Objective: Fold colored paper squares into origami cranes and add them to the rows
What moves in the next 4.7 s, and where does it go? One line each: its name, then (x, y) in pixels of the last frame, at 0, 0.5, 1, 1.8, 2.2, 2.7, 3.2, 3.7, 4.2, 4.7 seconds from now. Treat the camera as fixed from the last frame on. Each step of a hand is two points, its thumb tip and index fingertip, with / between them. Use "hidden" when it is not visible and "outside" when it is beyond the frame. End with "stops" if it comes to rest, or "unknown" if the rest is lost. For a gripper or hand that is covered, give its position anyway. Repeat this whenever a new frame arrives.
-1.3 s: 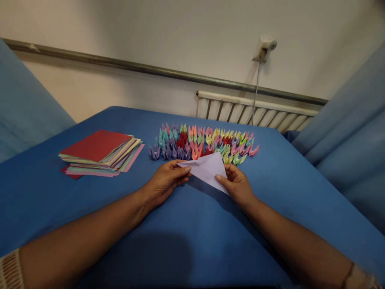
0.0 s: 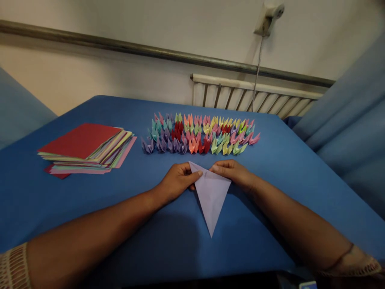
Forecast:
lavender origami paper square: (211, 193) (212, 196) (210, 197) (208, 198) (210, 196) (205, 184) (215, 171) (221, 165) (210, 192) (207, 173)
left hand: (204, 174)/(202, 177) (198, 163)/(196, 168) (202, 168)/(197, 172) (198, 167)/(196, 176) (200, 167)/(198, 174) (202, 178)/(198, 180) (201, 185)/(199, 182) (199, 187)/(201, 183) (201, 174)/(196, 167) (192, 174)/(192, 165)
right hand: (211, 167)/(210, 177) (205, 177)/(210, 178) (204, 177)/(208, 180) (204, 179)/(208, 182) (205, 176)/(209, 178) (209, 166)/(213, 170) (223, 155)/(224, 159) (229, 151)/(232, 156) (208, 181)/(208, 177) (215, 164)/(216, 157)

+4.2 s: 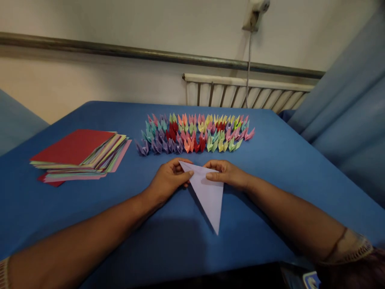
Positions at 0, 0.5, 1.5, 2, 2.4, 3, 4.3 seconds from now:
lavender origami paper square: (208, 189) (205, 172) (197, 171) (198, 169) (201, 170) (197, 168) (195, 170)
left hand: (197, 173)/(192, 166) (189, 174)/(189, 165) (192, 220)/(193, 184) (205, 214)/(203, 176) (203, 217)/(202, 180) (201, 213)/(202, 178) (197, 211)/(196, 175)
right hand: (204, 179)/(205, 175) (212, 162)/(213, 155) (200, 190)/(193, 183) (203, 193)/(197, 180) (221, 192)/(215, 184) (202, 177)/(198, 173) (207, 175)/(206, 167)

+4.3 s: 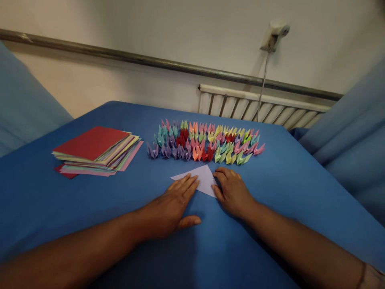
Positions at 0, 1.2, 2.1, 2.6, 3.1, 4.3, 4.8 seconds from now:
lavender origami paper square: (202, 179) (200, 178) (200, 190) (211, 209) (217, 209) (198, 186) (198, 186)
left hand: (200, 223)/(201, 184) (198, 232)/(206, 190) (188, 200)/(196, 193) (189, 195)/(200, 188) (196, 205)/(211, 201) (185, 197)/(190, 196) (186, 190)/(187, 179)
right hand: (212, 186)/(212, 177) (209, 189)/(211, 177) (214, 207)/(209, 199) (215, 191)/(209, 188) (212, 198)/(204, 190) (207, 212)/(206, 200) (211, 193)/(215, 182)

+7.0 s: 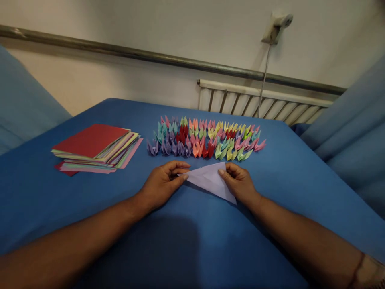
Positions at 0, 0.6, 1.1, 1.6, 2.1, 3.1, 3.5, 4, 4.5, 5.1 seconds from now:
left hand: (190, 176)/(189, 168) (207, 202)/(213, 178) (209, 206)/(212, 178) (205, 211)/(207, 178) (200, 208)/(201, 177) (198, 206)/(200, 177) (212, 204)/(208, 172) (212, 193)/(209, 168) (203, 211)/(196, 176) (199, 180)/(201, 161)
right hand: (219, 171)/(219, 176) (214, 167)/(215, 170) (207, 202)/(206, 184) (212, 197)/(208, 188) (232, 201)/(231, 198) (204, 207)/(207, 177) (204, 209)/(203, 181) (205, 209)/(204, 181) (224, 210)/(223, 195) (222, 182)/(217, 179)

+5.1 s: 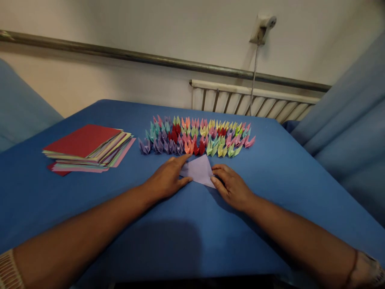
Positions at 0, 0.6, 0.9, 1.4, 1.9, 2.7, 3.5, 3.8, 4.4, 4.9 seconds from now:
lavender origami paper square: (200, 171) (203, 173) (203, 183) (207, 179) (204, 172) stops
left hand: (191, 177)/(192, 159) (199, 170)/(199, 167) (194, 175)/(192, 171) (193, 206)/(209, 183) (191, 177)/(195, 168) (190, 177)/(192, 166) (205, 203)/(208, 175) (204, 206)/(203, 176) (202, 215)/(201, 178) (194, 205)/(185, 179)
right hand: (212, 179)/(208, 176) (220, 172)/(216, 164) (213, 177)/(214, 167) (217, 173)/(219, 158) (227, 171)/(215, 163) (219, 178)/(220, 178) (203, 206)/(202, 177) (202, 208)/(202, 179) (204, 206)/(204, 179) (215, 193)/(222, 184)

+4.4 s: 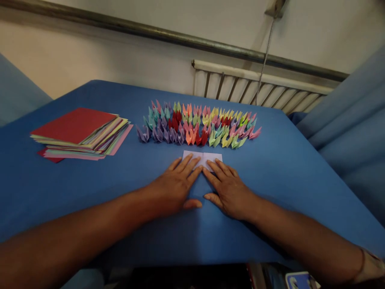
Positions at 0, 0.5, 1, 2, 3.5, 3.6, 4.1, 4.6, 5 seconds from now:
lavender origami paper square: (203, 161) (203, 161) (203, 160) (202, 162) (204, 179) (204, 179) (202, 176) (205, 186) (204, 171)
left hand: (202, 205)/(201, 169) (194, 195)/(185, 170) (211, 196)/(207, 163) (200, 205)/(192, 173) (190, 180)/(193, 183) (189, 179)/(192, 181) (185, 174)/(187, 173) (188, 185)/(197, 178) (191, 178)/(193, 177)
right hand: (204, 196)/(204, 170) (215, 184)/(222, 175) (201, 184)/(202, 160) (207, 188)/(210, 169) (229, 174)/(210, 164) (230, 175)/(209, 164) (213, 185)/(207, 159) (223, 191)/(212, 182) (220, 185)/(218, 180)

